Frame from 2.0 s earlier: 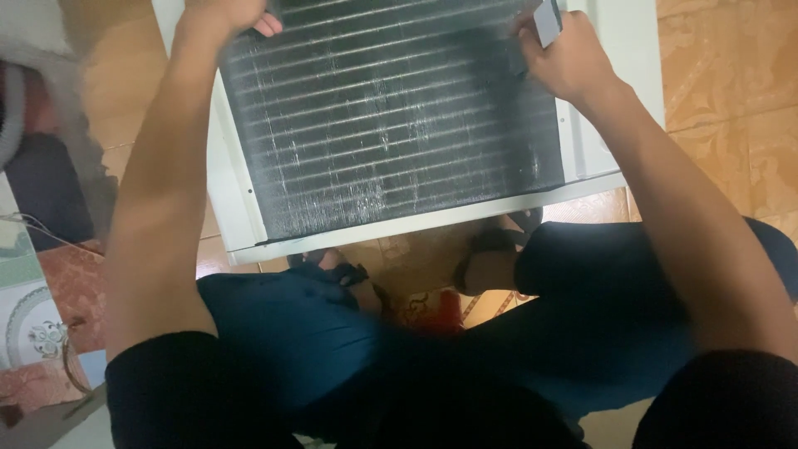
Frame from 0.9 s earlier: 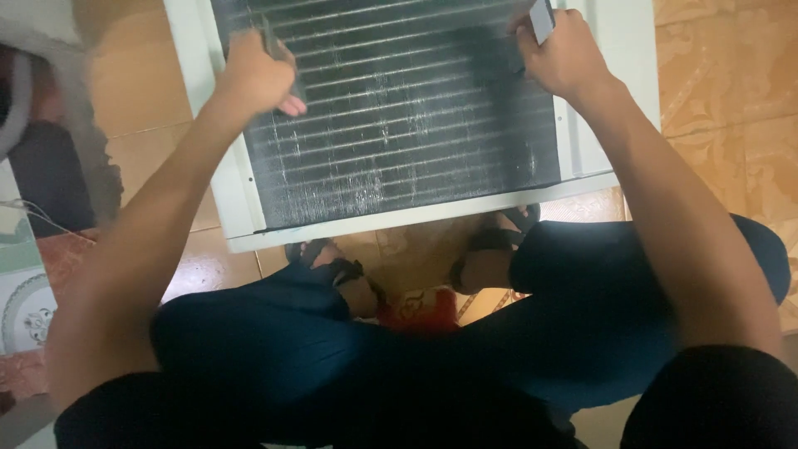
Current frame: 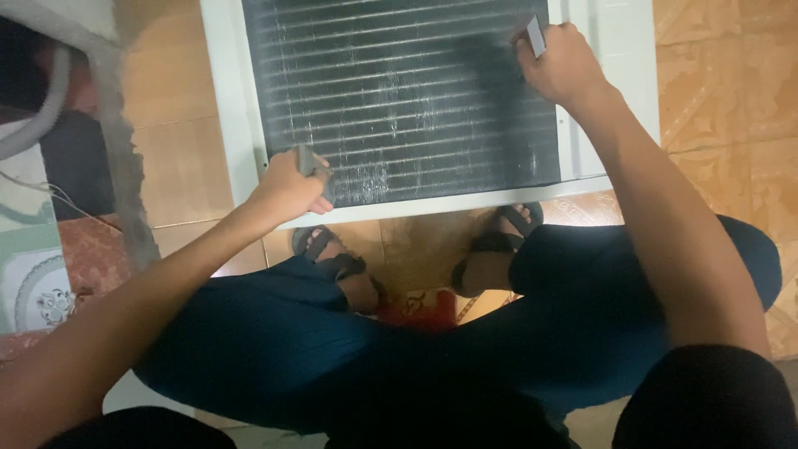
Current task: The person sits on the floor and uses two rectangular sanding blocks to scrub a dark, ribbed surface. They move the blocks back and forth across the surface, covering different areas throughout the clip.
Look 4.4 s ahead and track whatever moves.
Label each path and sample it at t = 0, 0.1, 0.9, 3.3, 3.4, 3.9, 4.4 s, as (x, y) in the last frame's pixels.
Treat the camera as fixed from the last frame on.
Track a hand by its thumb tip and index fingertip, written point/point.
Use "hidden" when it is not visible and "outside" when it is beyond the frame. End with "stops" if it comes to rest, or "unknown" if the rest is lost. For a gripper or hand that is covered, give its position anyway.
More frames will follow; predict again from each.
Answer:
plain gray metal plate: (309, 166) (308, 166) (264, 98) (267, 90) (267, 92) (276, 90) (278, 107)
gray metal plate with white label: (531, 40) (530, 40) (453, 3) hidden hidden (475, 66) (386, 93)
left hand: (319, 174)/(327, 170) (317, 175)/(325, 173) (274, 105)/(285, 95) (279, 101)/(285, 92) (279, 100)/(285, 91) (286, 89)/(294, 73) (283, 114)/(296, 102)
right hand: (525, 45)/(516, 41) (524, 44)/(514, 42) outside unknown

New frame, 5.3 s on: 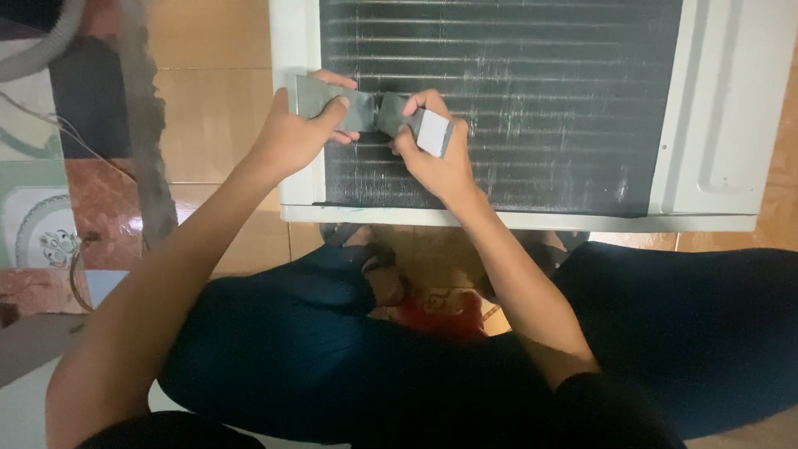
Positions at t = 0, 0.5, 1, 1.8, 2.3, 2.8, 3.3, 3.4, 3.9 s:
plain gray metal plate: (332, 102) (316, 86) (319, 85) (351, 129) (343, 144) (347, 146) (342, 143) stops
gray metal plate with white label: (418, 125) (370, 118) (470, 69) (438, 166) (440, 164) (434, 171) stops
left hand: (340, 106)/(356, 90) (332, 95)/(345, 77) (332, 87)/(345, 67) (363, 148)/(379, 122) (359, 166)/(371, 135) stops
right hand: (405, 133)/(408, 113) (375, 123)/(370, 94) (420, 100)/(430, 76) (410, 178)/(427, 162) (409, 174)/(429, 160) (403, 178)/(426, 166) (397, 177)/(426, 169) (402, 176)/(430, 168) (405, 175)/(425, 168)

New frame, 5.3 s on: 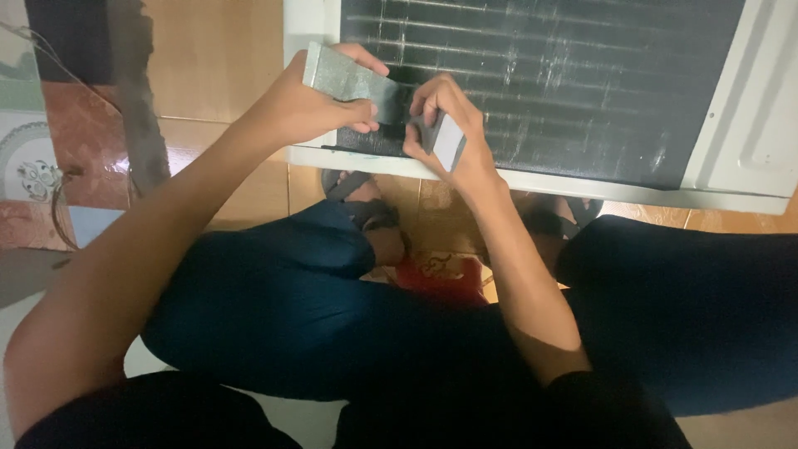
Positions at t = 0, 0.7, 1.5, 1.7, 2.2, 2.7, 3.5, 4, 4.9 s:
plain gray metal plate: (349, 82) (326, 45) (421, 57) (434, 55) (427, 52) (424, 46) (421, 111) (418, 115) (412, 108)
gray metal plate with white label: (441, 137) (372, 120) (562, 89) (543, 85) (530, 81) (522, 71) (534, 167) (512, 171) (504, 162)
left hand: (370, 113)/(385, 75) (338, 70)/(352, 28) (436, 72)/(454, 40) (446, 70)/(467, 41) (444, 68)/(462, 39) (446, 65)/(462, 35) (432, 138)/(451, 108) (427, 136)/(447, 108) (424, 128)/(442, 100)
right hand: (407, 131)/(433, 122) (381, 149)/(376, 115) (546, 84)/(554, 55) (528, 81)/(537, 51) (514, 71)/(522, 37) (509, 70)/(510, 41) (514, 164)/(529, 140) (493, 166)/(505, 145) (488, 156)/(502, 134)

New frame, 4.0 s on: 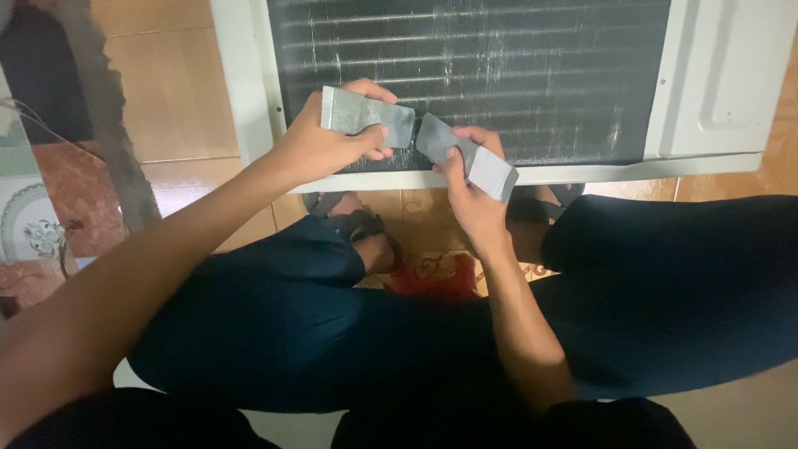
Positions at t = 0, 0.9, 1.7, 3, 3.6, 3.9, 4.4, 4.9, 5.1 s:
plain gray metal plate: (367, 116) (359, 110) (353, 107) (333, 76) (338, 80) (378, 117) (410, 134) (405, 129) (403, 122)
gray metal plate with white label: (468, 157) (458, 150) (452, 153) (417, 158) (535, 118) (577, 171) (517, 166) (506, 166) (486, 178)
left hand: (378, 135)/(394, 105) (373, 128)/(387, 99) (366, 123)/(381, 95) (350, 90)/(362, 53) (354, 96)/(368, 60) (391, 129)/(408, 99) (425, 146)/(440, 120) (416, 139)/(432, 113) (416, 133)/(434, 105)
right hand: (448, 155)/(457, 133) (441, 146)/(450, 123) (434, 149)/(442, 126) (406, 146)/(412, 134) (494, 114)/(537, 106) (540, 173)/(578, 143) (497, 157)/(511, 136) (483, 157)/(493, 141) (472, 158)/(477, 147)

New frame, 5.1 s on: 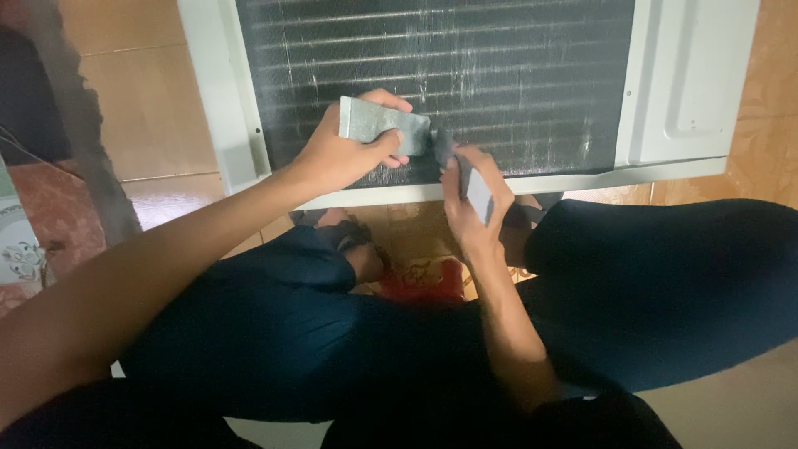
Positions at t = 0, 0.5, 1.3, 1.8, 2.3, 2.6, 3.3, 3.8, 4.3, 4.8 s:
plain gray metal plate: (383, 126) (365, 102) (332, 69) (334, 68) (332, 69) (336, 74) outside outside outside outside
gray metal plate with white label: (466, 178) (487, 162) (465, 171) (467, 170) (467, 179) (468, 176) outside outside outside outside
left hand: (396, 136)/(412, 108) (379, 112)/(395, 81) (356, 71)/(355, 51) (360, 88)/(354, 51) (356, 84)/(364, 53) (362, 87)/(367, 64) outside outside outside outside
right hand: (452, 159)/(455, 148) (461, 152)/(488, 141) (436, 164)/(450, 128) (445, 153)/(452, 136) (443, 158)/(448, 146) (443, 159)/(453, 144) outside outside outside outside

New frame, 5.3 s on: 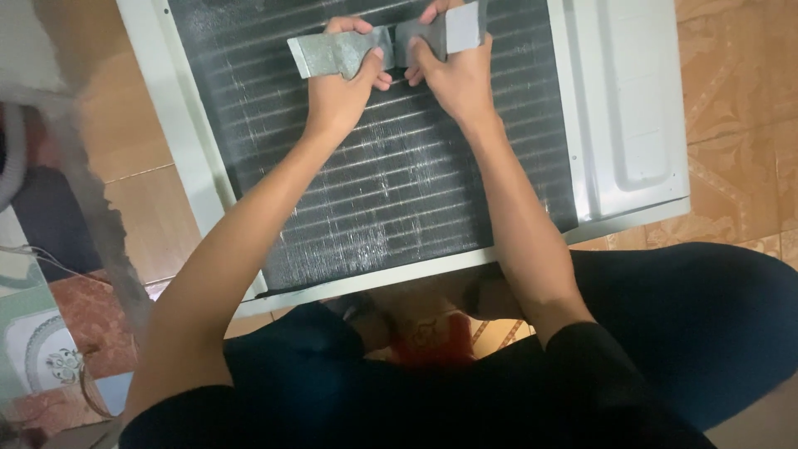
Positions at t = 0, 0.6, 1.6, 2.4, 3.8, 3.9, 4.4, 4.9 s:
plain gray metal plate: (340, 54) (332, 51) stops
gray metal plate with white label: (441, 35) (442, 35) (439, 34) (401, 58) (436, 60) (434, 61) (433, 58) (425, 70)
right hand: (418, 45)/(425, 17) (417, 41)/(428, 18) (412, 40)/(421, 19) (394, 47)/(392, 31) (423, 81)/(410, 62) (422, 81)/(410, 62) (420, 78)/(409, 61) (412, 86)/(404, 72)

